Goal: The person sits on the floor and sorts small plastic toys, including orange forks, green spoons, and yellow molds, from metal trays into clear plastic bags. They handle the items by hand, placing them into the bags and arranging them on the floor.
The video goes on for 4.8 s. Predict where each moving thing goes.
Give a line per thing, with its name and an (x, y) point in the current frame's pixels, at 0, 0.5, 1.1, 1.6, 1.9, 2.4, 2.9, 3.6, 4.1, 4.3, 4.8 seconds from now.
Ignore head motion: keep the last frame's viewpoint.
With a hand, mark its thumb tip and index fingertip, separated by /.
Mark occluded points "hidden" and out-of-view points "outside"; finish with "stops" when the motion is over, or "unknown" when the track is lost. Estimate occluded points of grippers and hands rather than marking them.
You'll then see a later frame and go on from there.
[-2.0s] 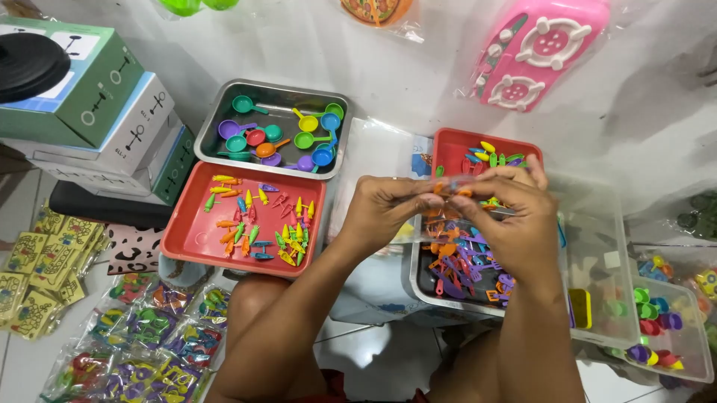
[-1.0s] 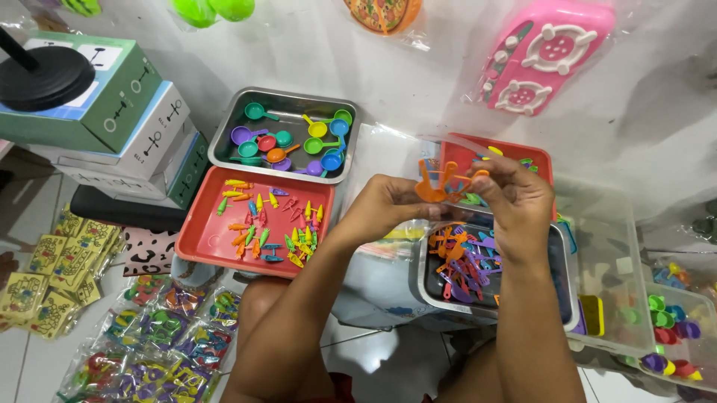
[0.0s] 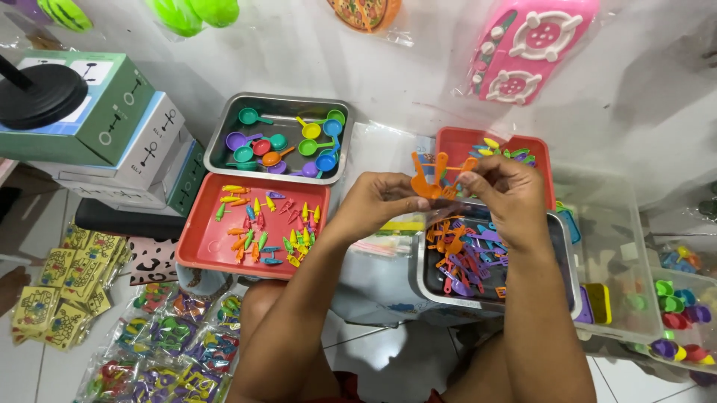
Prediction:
clear plastic bag: (446, 188) (445, 176) (440, 167) (453, 181) (440, 180) (460, 183) (459, 194) (477, 182) (476, 158) (472, 151) (460, 145)
orange toy utensil set: (439, 181) (436, 182) (439, 183) (445, 194) (437, 200) (445, 191) (464, 199) (476, 213) (466, 182) (459, 182) (433, 191)
yellow toy stove: (403, 226) (403, 225) (407, 228) (404, 232) (402, 237) (410, 226) (416, 247) (447, 242) (448, 227) (435, 228) (420, 221)
left hand: (424, 208)/(426, 192) (424, 194)/(427, 185) (434, 193)/(436, 184) (434, 210)/(436, 189) (429, 205)/(430, 194) (434, 207)/(435, 184) (438, 236)/(443, 223) (452, 230)/(456, 217) (442, 228)/(451, 195) (431, 217)/(440, 193) (419, 214)/(424, 189)
right hand: (463, 176)/(467, 171) (476, 174)/(477, 150) (453, 196)/(463, 189) (459, 193)/(470, 170) (453, 191)/(456, 184) (465, 181)/(470, 173) (520, 184)/(508, 174) (523, 170)/(522, 167) (497, 174)/(503, 166) (506, 173)/(507, 149) (455, 183)/(456, 174)

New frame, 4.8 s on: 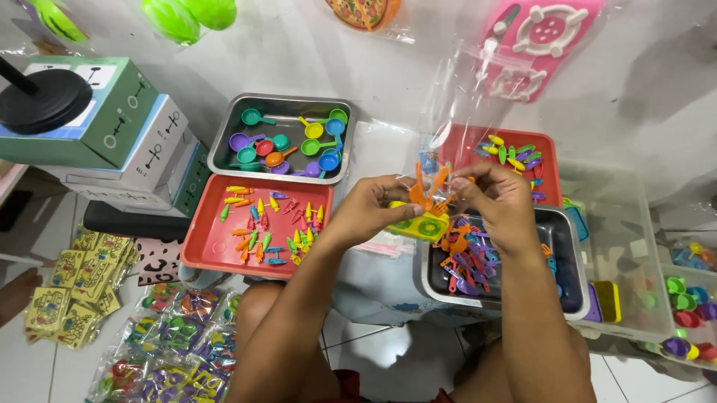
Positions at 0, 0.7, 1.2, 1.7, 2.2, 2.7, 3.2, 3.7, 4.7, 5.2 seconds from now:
clear plastic bag: (457, 146) (453, 149) (458, 155) (461, 167) (469, 178) (470, 178) (469, 177) (467, 169) (449, 186) (442, 182)
orange toy utensil set: (431, 193) (430, 190) (432, 194) (436, 206) (444, 219) (443, 219) (440, 216) (439, 211) (427, 212) (424, 209)
yellow toy stove: (419, 223) (414, 218) (415, 222) (418, 233) (418, 239) (416, 238) (421, 235) (424, 227) (427, 221) (421, 215)
left hand: (417, 216)/(422, 190) (414, 207)/(418, 184) (418, 212)/(422, 194) (421, 221)/(428, 197) (424, 229)/(432, 208) (428, 234)/(435, 210) (428, 229)/(432, 194) (427, 221)/(430, 195) (425, 214)/(425, 196) (421, 206)/(425, 190)
right hand: (453, 184)/(455, 175) (469, 172)/(476, 167) (467, 185)/(475, 158) (452, 190)/(457, 183) (442, 196)/(444, 189) (447, 191)/(448, 181) (441, 193)/(446, 185) (473, 168)/(473, 162) (436, 199)/(437, 189) (441, 206)/(444, 197)

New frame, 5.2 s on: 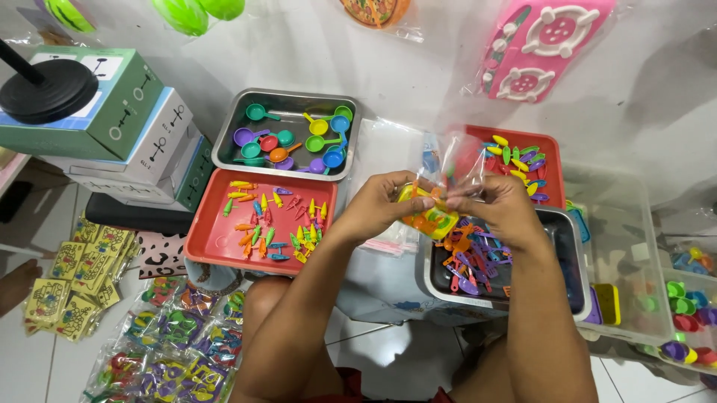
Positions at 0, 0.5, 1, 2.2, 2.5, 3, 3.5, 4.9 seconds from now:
clear plastic bag: (450, 181) (450, 174) (451, 163) (438, 172) (350, 143) (209, 152) (177, 155) (214, 149)
orange toy utensil set: (431, 208) (433, 215) (429, 220) (419, 219) (361, 172) (238, 180) (204, 191) (227, 181)
yellow toy stove: (428, 214) (425, 216) (421, 218) (416, 219) (367, 170) (241, 178) (208, 187) (229, 179)
left hand: (428, 205)/(432, 189) (423, 195)/(431, 189) (425, 215)/(430, 206) (422, 192)/(426, 191) (353, 139)/(357, 138) (204, 157)/(213, 149) (182, 165)/(182, 146) (200, 149)/(209, 134)
right hand: (448, 206)/(451, 197) (457, 196)/(457, 180) (457, 187)/(455, 151) (443, 211)/(441, 191) (445, 194)/(442, 161) (446, 206)/(439, 183) (395, 212)/(393, 195) (324, 151)/(318, 142)

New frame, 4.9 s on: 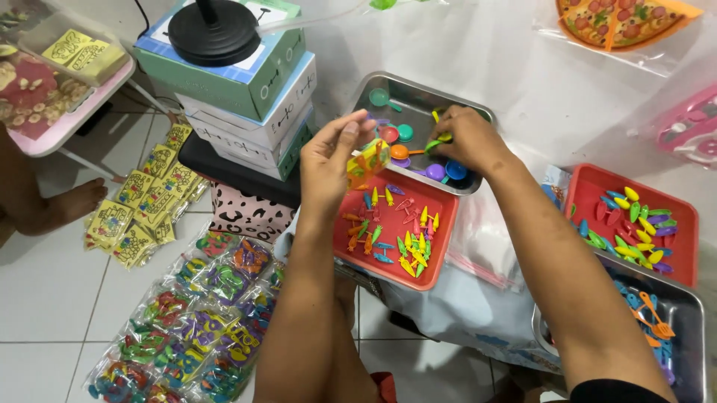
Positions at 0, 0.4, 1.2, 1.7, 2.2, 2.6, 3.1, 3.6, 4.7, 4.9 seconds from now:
clear plastic bag: (364, 129) (431, 138) (568, 215) (570, 218) (604, 232) (607, 234) (598, 217) (584, 211) (599, 209) (607, 206)
orange toy utensil set: (366, 165) (429, 186) (554, 247) (556, 248) hidden hidden hidden hidden (550, 259) (552, 259)
yellow toy stove: (369, 163) (435, 184) (555, 246) (561, 247) (561, 248) (560, 250) (560, 252) (545, 248) (550, 258) (554, 258)
green toy frying pan: (441, 138) (528, 141) (671, 204) (696, 211) (671, 216) (653, 236) (591, 195) (595, 197) (596, 220) (601, 221)
left hand: (352, 125)/(363, 111) (422, 137)/(437, 123) (588, 188)/(600, 180) (591, 206)/(602, 196) (607, 242)/(623, 227) (605, 245)/(620, 223) (594, 207)/(594, 193) (600, 222)/(596, 174) (574, 236)/(577, 232) (578, 239)/(583, 229)
right hand: (437, 150)/(433, 139) (534, 134)/(518, 135) (682, 198)/(678, 180) (715, 239)/outside (696, 241)/outside (683, 248)/(692, 235) (640, 248)/outside (570, 217)/(579, 202) (602, 222)/(616, 204) (606, 219)/(621, 208)

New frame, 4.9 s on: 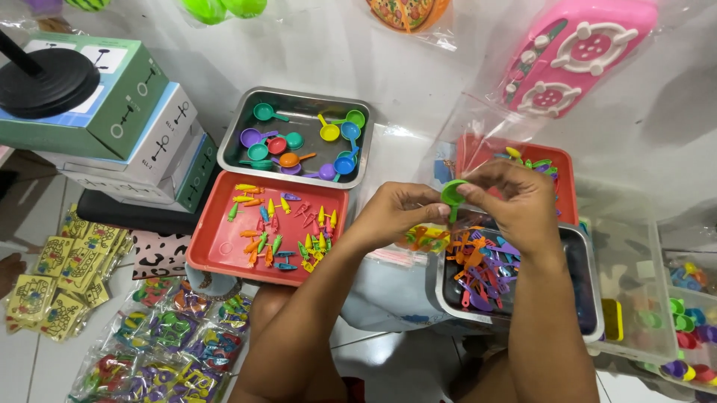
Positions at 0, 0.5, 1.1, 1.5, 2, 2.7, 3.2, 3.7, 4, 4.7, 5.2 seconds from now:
clear plastic bag: (457, 179) (454, 179) (439, 194) (434, 183) (432, 172) (422, 156) (440, 167) (459, 151) (457, 158) (452, 163) (459, 163)
orange toy utensil set: (426, 238) (426, 238) (427, 223) (427, 220) (434, 216) (431, 214) (432, 225) (426, 227) (427, 227) (434, 226) (429, 223)
yellow toy stove: (427, 237) (427, 237) (425, 222) (428, 218) (434, 213) (430, 210) (433, 226) (426, 227) (427, 227) (434, 226) (429, 223)
green toy frying pan: (454, 195) (452, 192) (449, 180) (435, 172) (438, 165) (446, 166) (450, 163) (454, 179) (453, 187) (452, 195) (445, 198)
left hand: (442, 214)/(447, 204) (439, 208)/(444, 199) (437, 197)/(437, 180) (434, 192)/(430, 174) (430, 188)/(428, 172) (428, 183)/(431, 164) (433, 193)/(430, 168) (437, 198)/(437, 173) (438, 200)/(436, 175) (439, 203)/(435, 184) (433, 195)/(432, 181)
right hand: (457, 191)/(466, 179) (459, 186)/(465, 167) (450, 198)/(457, 167) (442, 204)/(452, 161) (446, 192)/(456, 162) (444, 197)/(448, 179) (448, 190)/(453, 174) (485, 161)/(479, 156) (459, 175)/(462, 164) (452, 193)/(458, 182) (453, 191)/(457, 179)

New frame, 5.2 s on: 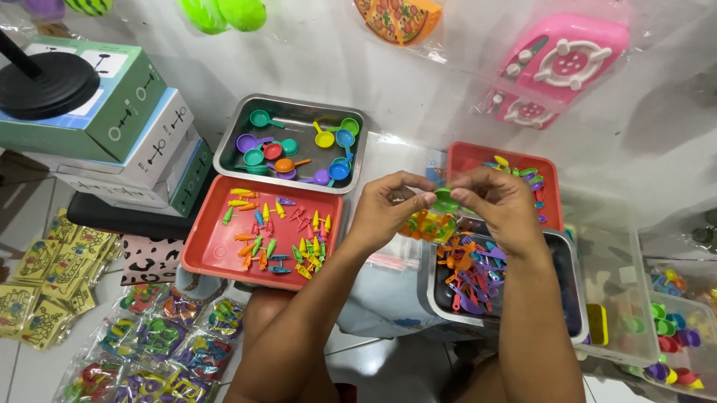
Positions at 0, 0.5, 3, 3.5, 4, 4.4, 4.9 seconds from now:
clear plastic bag: (459, 168) (450, 155) (410, 179) (432, 159) (446, 163) (427, 163) (433, 160)
orange toy utensil set: (428, 226) (428, 224) (424, 204) (435, 194) (439, 205) (421, 196) (425, 207)
yellow toy stove: (428, 226) (429, 224) (425, 206) (442, 199) (446, 210) (428, 202) (431, 212)
green toy frying pan: (445, 201) (440, 200) (433, 179) (442, 168) (443, 181) (424, 172) (429, 184)
left hand: (433, 199)/(432, 185) (430, 195)/(429, 185) (416, 193)/(414, 176) (428, 181)/(427, 165) (432, 197)/(430, 178) (414, 186)/(413, 171) (419, 195)/(417, 176)

